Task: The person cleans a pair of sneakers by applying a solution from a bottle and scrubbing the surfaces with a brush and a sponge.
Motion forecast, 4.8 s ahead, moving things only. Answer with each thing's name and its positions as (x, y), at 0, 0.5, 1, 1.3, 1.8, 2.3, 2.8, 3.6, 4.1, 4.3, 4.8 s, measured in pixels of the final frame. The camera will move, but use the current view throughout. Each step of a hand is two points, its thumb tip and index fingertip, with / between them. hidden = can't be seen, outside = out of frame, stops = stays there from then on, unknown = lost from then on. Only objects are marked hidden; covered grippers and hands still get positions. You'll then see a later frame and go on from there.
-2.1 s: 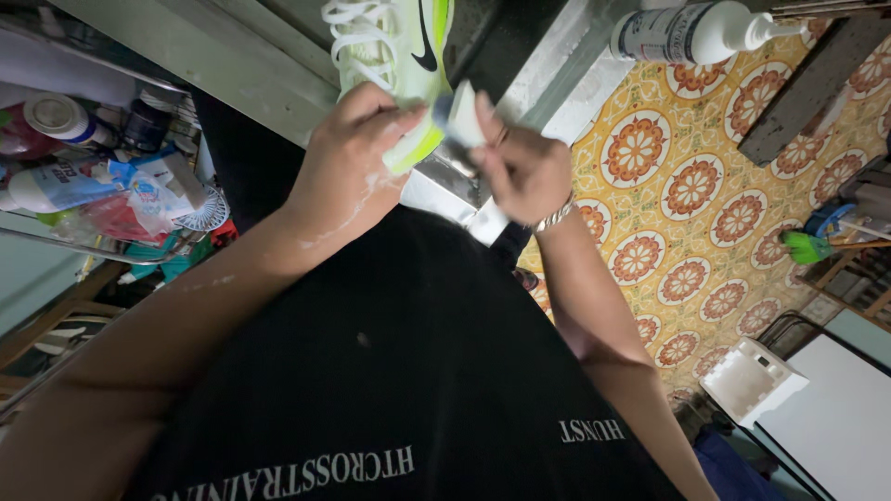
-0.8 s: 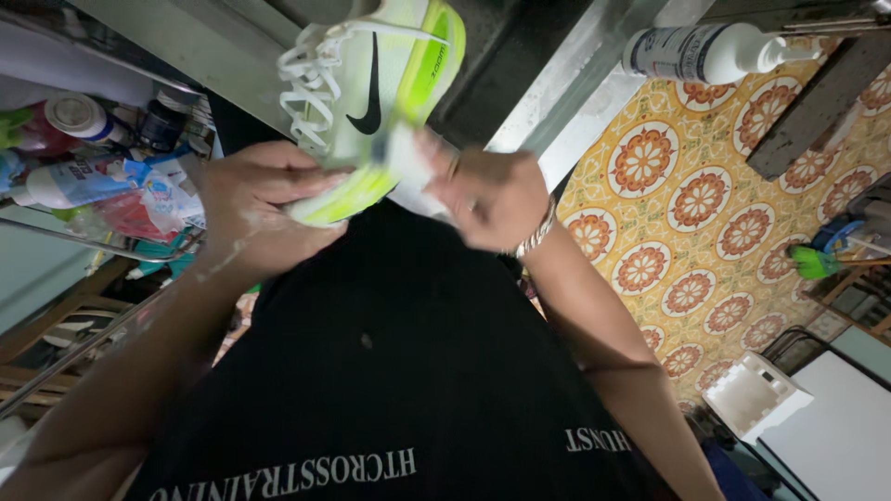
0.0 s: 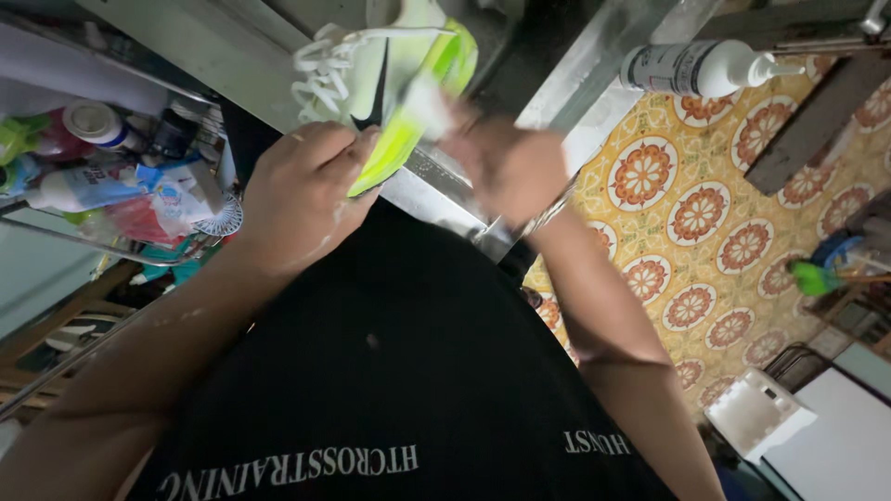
white and neon yellow sneaker: (387, 84) (384, 84) (387, 75) (385, 70) (361, 85) (288, 51) (190, 42) (284, 53) (278, 51) (302, 55) (402, 68)
white scrub brush: (427, 107) (475, 51) (408, 130) (406, 132) (495, 19) (480, 39) (462, 64) (444, 162) (461, 152) (484, 140) (417, 180)
left hand: (373, 189)/(373, 134) (366, 196)/(380, 141) (369, 188)/(376, 137) (371, 181)/(376, 131) (339, 176)/(320, 127) (221, 105)/(245, 39) (353, 102)/outside (416, 131)/(440, 42) (424, 142)/(451, 37) (428, 143)/(444, 35) (422, 145)/(407, 62)
right hand: (446, 145)/(446, 102) (478, 96)/(484, 57) (439, 155)/(440, 108) (440, 155)/(441, 112) (501, 49)/outside (399, 52)/(402, 46) (472, 102)/(481, 47) (461, 182)/(474, 133) (460, 177)/(477, 131) (473, 174)/(498, 134) (436, 201)/(455, 153)

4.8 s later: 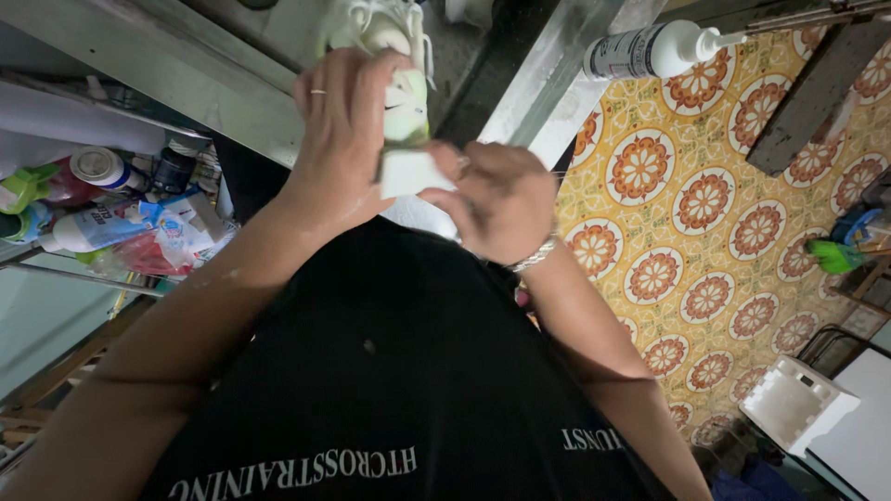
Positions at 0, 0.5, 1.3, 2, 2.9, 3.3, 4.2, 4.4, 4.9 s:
white and neon yellow sneaker: (387, 67) (362, 91) (371, 77) (368, 89) (344, 95) (328, 121) (323, 127) (308, 110) (279, 74)
white scrub brush: (414, 173) (430, 126) (426, 130) (450, 114) (382, 144) (377, 127) (399, 37) (407, 23) (424, 48)
left hand: (416, 140)/(388, 57) (392, 150)/(350, 78) (420, 130)/(369, 64) (389, 161)/(346, 79) (353, 177)/(297, 146) (338, 203)/(281, 166) (324, 208)/(290, 196) (321, 191)/(259, 161) (303, 171)/(248, 103)
right hand: (434, 191)/(446, 142) (421, 161)/(426, 119) (434, 156)/(447, 105) (444, 141)/(452, 96) (401, 152)/(410, 105) (401, 135)/(413, 87) (405, 87)/(416, 49) (424, 54)/(444, 39) (392, 69)/(391, 56)

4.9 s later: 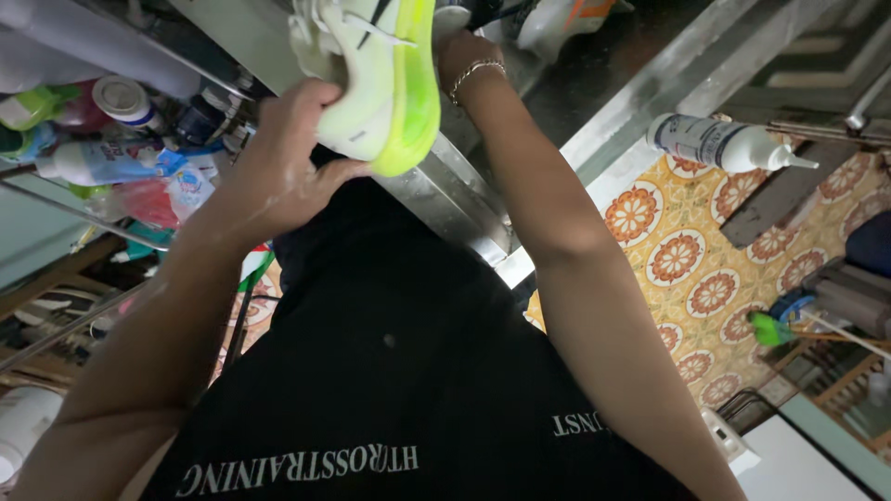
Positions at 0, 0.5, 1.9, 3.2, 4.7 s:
white and neon yellow sneaker: (379, 72) (416, 107) (447, 133) (461, 116) (465, 88)
white scrub brush: (519, 84) (527, 111) (492, 152) (549, 148) (492, 121)
left hand: (369, 173)/(339, 94) (423, 182)/(412, 128) (456, 202)/(455, 157) (479, 182)/(482, 143) (407, 99)/(456, 97)
right hand: (453, 73)/(454, 59) (520, 154)/(535, 100) (474, 184)/(484, 148) (520, 182)/(559, 149) (496, 151)/(530, 109)

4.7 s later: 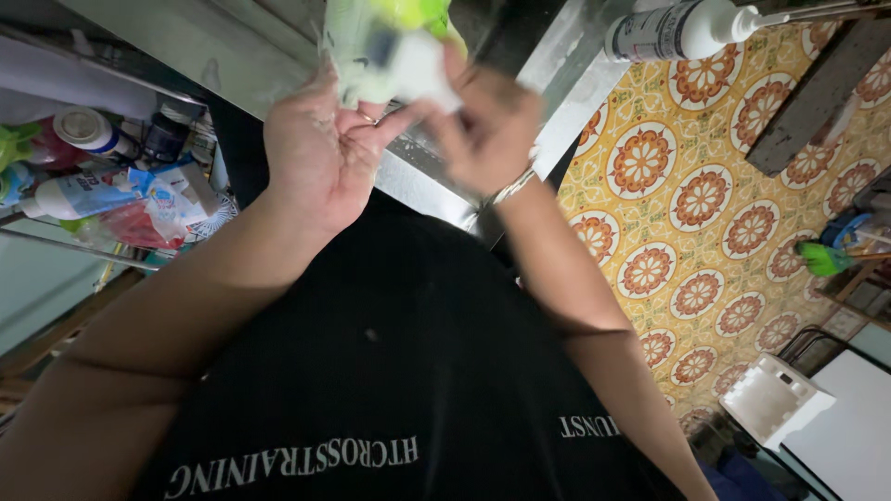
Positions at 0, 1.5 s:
white and neon yellow sneaker: (379, 39) (261, 22)
white scrub brush: (415, 67) (488, 4)
left hand: (325, 65)/(373, 51) (260, 29)/outside
right hand: (428, 96)/(450, 43) (470, 16)/outside

